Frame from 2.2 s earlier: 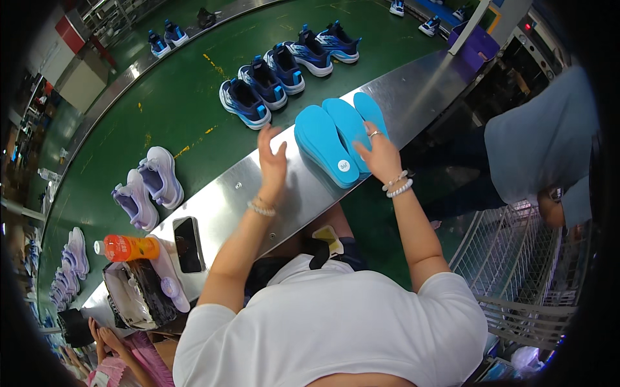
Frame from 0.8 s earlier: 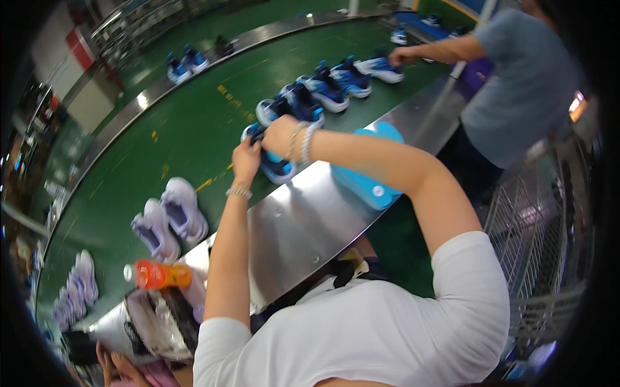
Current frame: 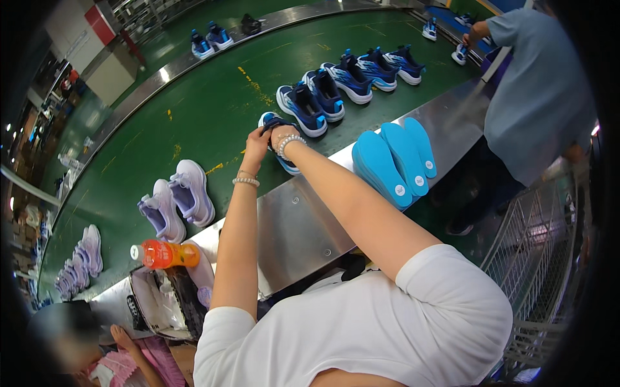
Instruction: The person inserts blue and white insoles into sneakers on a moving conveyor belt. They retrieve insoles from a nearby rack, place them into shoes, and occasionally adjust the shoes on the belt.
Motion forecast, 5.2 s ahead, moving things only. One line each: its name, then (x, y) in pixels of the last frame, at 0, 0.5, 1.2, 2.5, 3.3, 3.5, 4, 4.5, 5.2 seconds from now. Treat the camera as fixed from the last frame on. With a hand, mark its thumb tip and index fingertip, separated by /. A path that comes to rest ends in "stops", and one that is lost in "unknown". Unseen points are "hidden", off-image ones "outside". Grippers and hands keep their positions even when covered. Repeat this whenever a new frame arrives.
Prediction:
navy and blue sneaker: (282, 145) (282, 142) (267, 148) (283, 142) stops
navy and blue sneaker: (301, 108) (301, 108) (301, 108) (313, 129) (301, 131) (302, 129) (309, 126) (297, 136) (306, 130)
blue insole: (404, 157) (404, 157) (426, 139) (376, 134) hidden hidden hidden hidden hidden
left hand: (270, 129)/(271, 132) (266, 129)/(262, 124) (267, 147)/(264, 145) (308, 115)/(294, 105) (290, 125)/(286, 126) (289, 127)/(287, 126) (289, 120)/(283, 115) (299, 136)/(295, 129) (310, 133)/(307, 135)
right hand: (271, 134)/(274, 134) (293, 149)/(290, 147) (405, 141)/(412, 130) (365, 124)/(365, 132) (293, 127)/(295, 129) (293, 131)/(294, 130) (301, 141)/(301, 138) (360, 216)/(359, 217) (397, 181)/(397, 171)

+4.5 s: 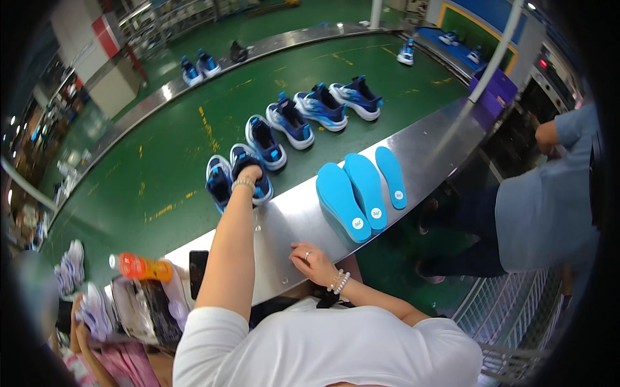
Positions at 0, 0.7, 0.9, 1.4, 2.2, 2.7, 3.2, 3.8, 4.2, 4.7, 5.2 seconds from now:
navy and blue sneaker: (264, 142) (264, 142) (261, 141) (282, 157) (280, 162) (275, 158) (271, 156) (276, 161) (260, 168) (268, 168) (265, 163)
blue insole: (343, 200) (343, 200) (346, 194) (340, 176) hidden hidden hidden hidden hidden hidden hidden
blue insole: (366, 189) (366, 189) (366, 189) (366, 189) (366, 189) (366, 189) (366, 189) (366, 189) (366, 189) (366, 189) (386, 170)
left hand: (257, 174)/(255, 166) (261, 173)/(260, 174) (273, 151)/(269, 149) (280, 150)/(263, 132) (271, 152)/(263, 130) (266, 152)/(264, 134) (260, 153)/(259, 135) (276, 158)/(276, 156) (256, 167)/(253, 163) (264, 178)/(261, 177) (286, 141)/(279, 132)
right hand: (295, 259)/(295, 259) (325, 230)/(329, 219) (348, 203)/(360, 175) (342, 194)/(346, 174) (285, 159)/(287, 155) (266, 152)/(270, 151) (258, 152)/(259, 146) (323, 235)/(320, 235) (317, 234)/(312, 234) (320, 233)/(315, 232) (394, 171)/(406, 153)

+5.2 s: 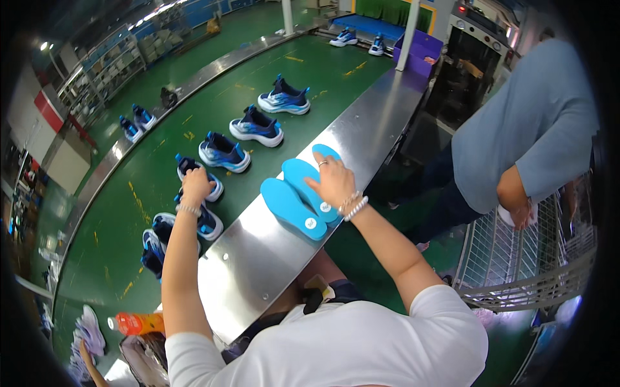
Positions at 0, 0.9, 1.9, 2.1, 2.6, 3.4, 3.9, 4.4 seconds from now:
navy and blue sneaker: (200, 178) (224, 188) (220, 189) (217, 188) (224, 193) (215, 200) (208, 197) (199, 197)
navy and blue sneaker: (224, 153) (224, 153) (224, 153) (224, 153) (224, 153) (224, 153) (224, 153) (229, 174)
blue insole: (305, 184) (255, 182) hidden hidden hidden hidden hidden hidden
blue insole: (292, 207) (292, 207) (292, 207) (292, 207) (292, 207) (292, 207) (292, 207) (309, 187)
left hand: (211, 186)/(203, 180) (214, 182)/(210, 187) (210, 192)/(209, 191) (208, 193)/(207, 191) (211, 184)/(211, 179) (219, 212)/(219, 214) (209, 199)/(208, 201) (247, 179)/(242, 175)
right hand: (307, 185)/(315, 163) (241, 176)/(247, 181) (217, 197)/(222, 193) (213, 194)/(218, 191) (256, 233)/(254, 230) (276, 255)/(272, 253) (306, 200)/(306, 185) (322, 206)/(320, 179)

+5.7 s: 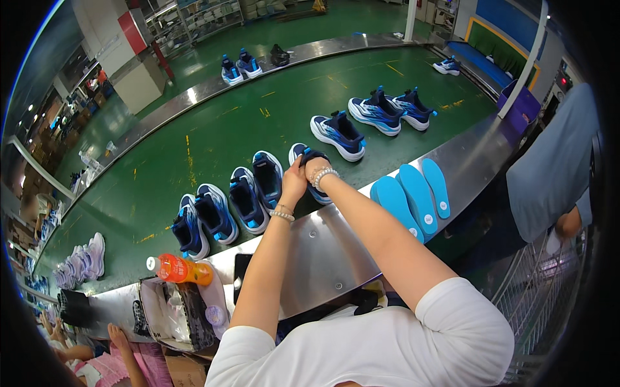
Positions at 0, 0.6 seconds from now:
right hand: (305, 166)/(308, 168) (346, 205)/(341, 202)

